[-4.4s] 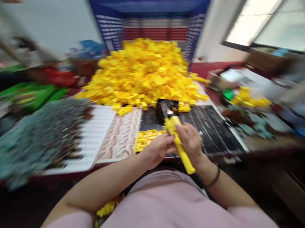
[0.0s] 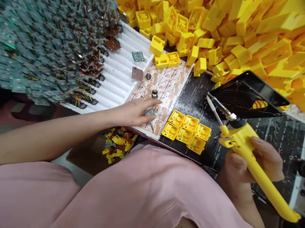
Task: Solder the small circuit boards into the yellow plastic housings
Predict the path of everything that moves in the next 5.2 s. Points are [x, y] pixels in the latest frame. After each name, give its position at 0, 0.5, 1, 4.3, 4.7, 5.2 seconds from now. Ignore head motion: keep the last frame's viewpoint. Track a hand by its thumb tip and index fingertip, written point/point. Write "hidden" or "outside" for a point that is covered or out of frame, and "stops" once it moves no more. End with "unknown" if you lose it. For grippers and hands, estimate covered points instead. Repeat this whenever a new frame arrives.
yellow soldering iron: [248, 149] [245, 150] [233, 143] [218, 172] [212, 172] [203, 170]
small green and brown circuit board: [149, 113] [144, 115] [147, 121] [137, 109] stops
left hand: [153, 113]/[161, 101] [147, 116]/[150, 104] [142, 112]/[139, 113] [165, 121]/[163, 122] [168, 121]/[163, 123] [169, 122]/[163, 126]
right hand: [232, 152]/[261, 139] [233, 158]/[259, 143] [209, 141]/[214, 134] [200, 163]/[213, 160] [198, 159]/[205, 167] [189, 164]/[200, 168]

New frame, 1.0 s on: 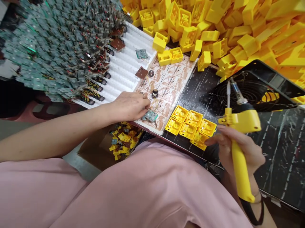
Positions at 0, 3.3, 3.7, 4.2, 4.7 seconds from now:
yellow soldering iron: [238, 136] [221, 166] [215, 166] [206, 164] [239, 161]
small green and brown circuit board: [150, 117] [140, 104] stops
left hand: [145, 108]/[143, 110] [168, 116]/[166, 118] [171, 116]/[166, 119] [172, 117]/[166, 122] [172, 117]/[165, 122]
right hand: [213, 135]/[218, 127] [203, 157]/[216, 153] [201, 153]/[208, 161] [192, 158]/[203, 162] [217, 162]/[239, 141]

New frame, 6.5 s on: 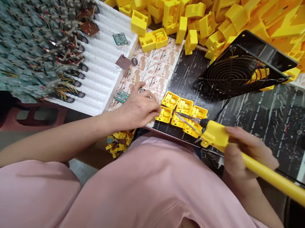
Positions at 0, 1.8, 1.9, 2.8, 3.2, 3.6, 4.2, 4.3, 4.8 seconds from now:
yellow soldering iron: hidden [218, 144] [215, 144] [238, 130] [249, 123] [214, 129] [222, 130] [222, 129] [220, 123]
small green and brown circuit board: [122, 97] [148, 117] [147, 116] stops
left hand: [156, 109]/[156, 114] [149, 106]/[149, 109] [143, 103]/[143, 107] [149, 91]/[149, 94] [162, 96]/[162, 99] [161, 98]/[159, 102] [163, 98]/[158, 101] [163, 98]/[159, 101] [158, 94]/[159, 97]

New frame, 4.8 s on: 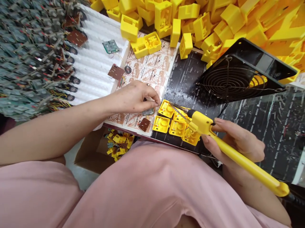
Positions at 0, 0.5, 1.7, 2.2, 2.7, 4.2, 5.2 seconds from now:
yellow soldering iron: [217, 139] [214, 138] [224, 135] [233, 136] hidden [245, 152] [247, 152]
left hand: [154, 103]/[155, 105] [159, 101]/[158, 104] [150, 93]/[155, 94] [133, 80]/[138, 83] [165, 96]/[163, 102] [177, 105]/[170, 107] [171, 106]/[165, 111]
right hand: [202, 133]/[221, 120] [199, 135]/[212, 126] [218, 135]/[231, 118] [212, 131]/[238, 116] unknown

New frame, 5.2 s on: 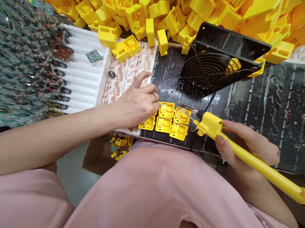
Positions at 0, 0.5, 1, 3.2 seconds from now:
yellow soldering iron: [228, 142] [228, 144] [215, 147] [217, 154]
left hand: [154, 103]/[150, 109] [160, 105]/[156, 111] [160, 108]/[155, 114] [148, 119]/[149, 119]
right hand: [213, 133]/[223, 121] [214, 137]/[221, 126] [201, 142]/[206, 141] [201, 153]/[224, 135]

